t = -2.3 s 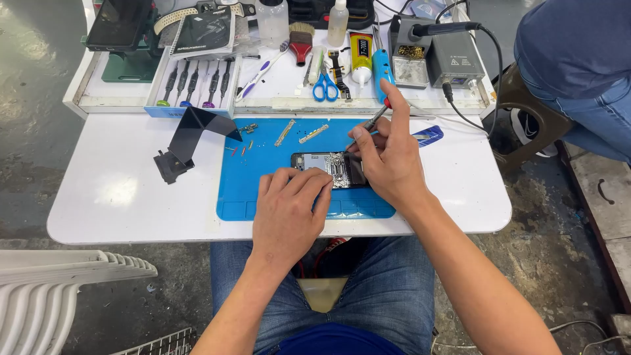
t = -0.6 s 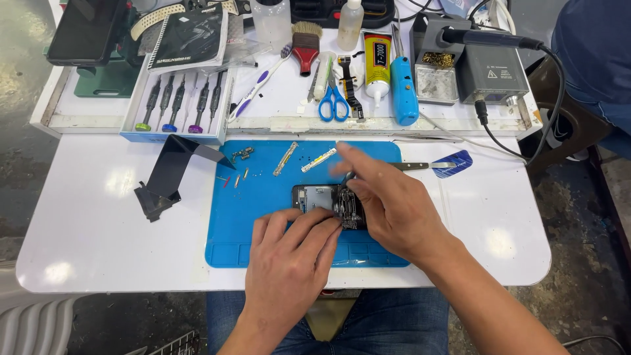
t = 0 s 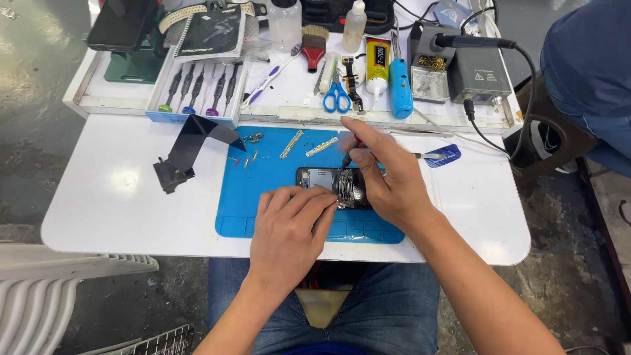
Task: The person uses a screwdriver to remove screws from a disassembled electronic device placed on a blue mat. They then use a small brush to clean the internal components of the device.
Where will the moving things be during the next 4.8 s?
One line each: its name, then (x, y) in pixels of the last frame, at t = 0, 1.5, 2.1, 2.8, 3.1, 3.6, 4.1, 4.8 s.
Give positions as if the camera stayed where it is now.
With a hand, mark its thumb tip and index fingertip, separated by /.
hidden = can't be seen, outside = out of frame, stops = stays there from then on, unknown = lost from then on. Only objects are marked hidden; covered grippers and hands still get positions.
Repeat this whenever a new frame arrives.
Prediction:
red-capped precision screwdriver: (349, 157) (376, 179) (374, 178) (367, 151) (364, 155) (347, 160) stops
disassembled foldable phone: (342, 187) (334, 201) stops
right hand: (354, 150)/(345, 119) (359, 188)/(411, 134) (357, 187)/(408, 135) (355, 157)/(390, 108) (352, 161)/(382, 113) (334, 165)/(336, 130) (349, 149)/(335, 123) (345, 157)/(338, 131)

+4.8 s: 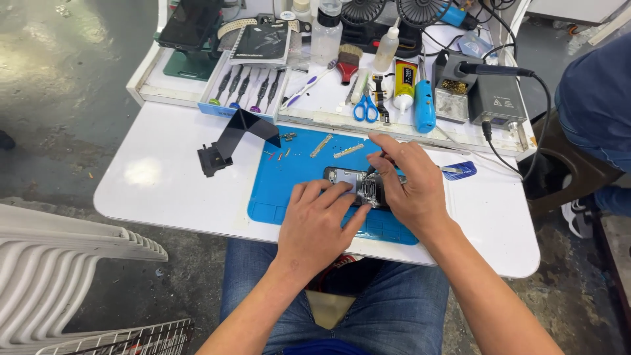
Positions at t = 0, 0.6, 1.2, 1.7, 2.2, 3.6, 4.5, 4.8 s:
red-capped precision screwdriver: (375, 166) (316, 138) (333, 135) (399, 178) (399, 176) (402, 186) (387, 192) (387, 192)
disassembled foldable phone: (367, 188) (352, 193) (352, 193) (371, 188) stops
left hand: (369, 207)/(355, 198) (353, 211)/(341, 232) (329, 201)/(328, 210) (363, 207)/(362, 196) (359, 204)/(358, 200) (355, 202)/(356, 186) stops
right hand: (373, 159)/(371, 134) (305, 151)/(321, 102) (321, 144)/(351, 99) (387, 183)/(430, 140) (386, 181)/(431, 139) (390, 192)/(427, 152) (392, 183)/(386, 159) (389, 183)/(383, 160)

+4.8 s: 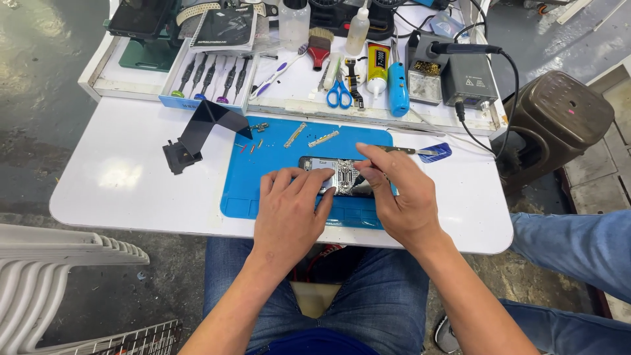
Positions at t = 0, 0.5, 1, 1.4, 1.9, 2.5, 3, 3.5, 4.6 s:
red-capped precision screwdriver: (363, 177) (375, 149) (263, 129) (260, 130) (388, 161) (382, 173) (380, 174) (381, 174) (356, 182)
left hand: (331, 191)/(331, 175) (335, 189)/(333, 183) (325, 206)/(326, 212) (323, 203)/(326, 210) (341, 196)/(337, 180) (339, 197)/(343, 191) (337, 195)/(344, 190) (337, 196)/(341, 187) (329, 193)/(333, 172)
right hand: (365, 168)/(357, 145) (362, 157)/(399, 108) (257, 142)/(262, 88) (254, 146)/(258, 91) (375, 169)/(426, 119) (369, 180)/(421, 135) (365, 183)/(419, 138) (366, 182)/(418, 137) (363, 173)/(346, 152)

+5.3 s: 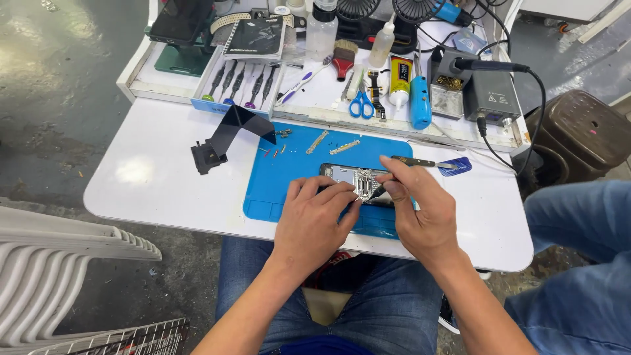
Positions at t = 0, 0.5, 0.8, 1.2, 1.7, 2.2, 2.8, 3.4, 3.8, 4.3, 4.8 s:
red-capped precision screwdriver: (380, 190) (384, 155) (289, 135) (307, 135) (401, 175) (401, 176) (400, 163) (409, 181) (406, 182) (404, 183) (411, 191)
left hand: (359, 201)/(356, 197) (355, 200)/(351, 203) (342, 211)/(330, 236) (337, 206)/(334, 221) (359, 200)/(363, 190) (357, 200)/(361, 195) (358, 200)/(353, 180) (358, 203)/(353, 186) (347, 198)/(342, 159) (347, 200)/(346, 156) (348, 202)/(347, 149)
right hand: (388, 182)/(379, 157) (366, 164)/(404, 116) (281, 148)/(291, 99) (291, 147)/(312, 95) (391, 177)/(434, 138) (388, 182)/(436, 141) (379, 166)/(437, 121) (396, 185)/(434, 147) (394, 187)/(431, 147) (391, 192)/(427, 153) (397, 197)/(438, 163)

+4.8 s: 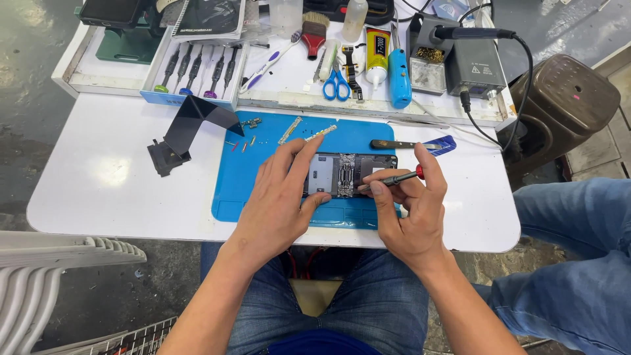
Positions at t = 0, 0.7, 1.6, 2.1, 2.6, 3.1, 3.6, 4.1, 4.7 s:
red-capped precision screwdriver: (391, 180) (395, 178) (372, 140) (352, 146) (351, 142) (394, 142) (409, 161) (367, 131) (351, 142)
left hand: (326, 195)/(320, 138) (327, 197)/(324, 149) (325, 196)/(321, 159) (324, 195)/(319, 158) (325, 195)/(320, 159) (325, 198)/(328, 149) (328, 197)/(332, 153) (327, 195)/(324, 160) (326, 194)/(325, 161)
right hand: (377, 187)/(418, 149) (381, 184)/(425, 146) (360, 146)/(393, 100) (352, 140)/(354, 108) (358, 133)/(348, 101) (374, 152)/(433, 100) (393, 166)/(445, 121) (354, 138)/(380, 87) (346, 151)/(344, 109)

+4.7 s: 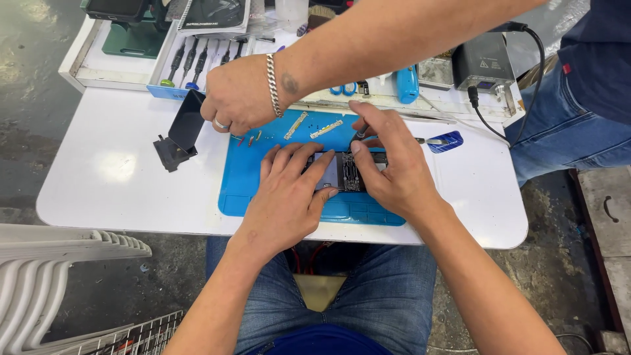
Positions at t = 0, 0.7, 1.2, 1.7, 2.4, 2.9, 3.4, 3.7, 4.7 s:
red-capped precision screwdriver: (360, 135) (360, 135) (359, 134) (360, 137) (376, 130) (396, 162) (385, 164) (383, 161) (363, 166)
left hand: (333, 188)/(333, 155) (331, 189)/(334, 156) (331, 188)/(334, 157) (330, 187)/(334, 156) (332, 188)/(333, 154) (332, 192)/(337, 142) (332, 194)/(335, 142) stops
right hand: (355, 145)/(354, 102) (370, 125)/(353, 102) (356, 138)/(350, 105) (369, 135)/(358, 102) (365, 136)/(399, 86) (382, 169)/(427, 120) (372, 175)/(409, 127) (371, 172)/(405, 124) (356, 176)/(356, 137)

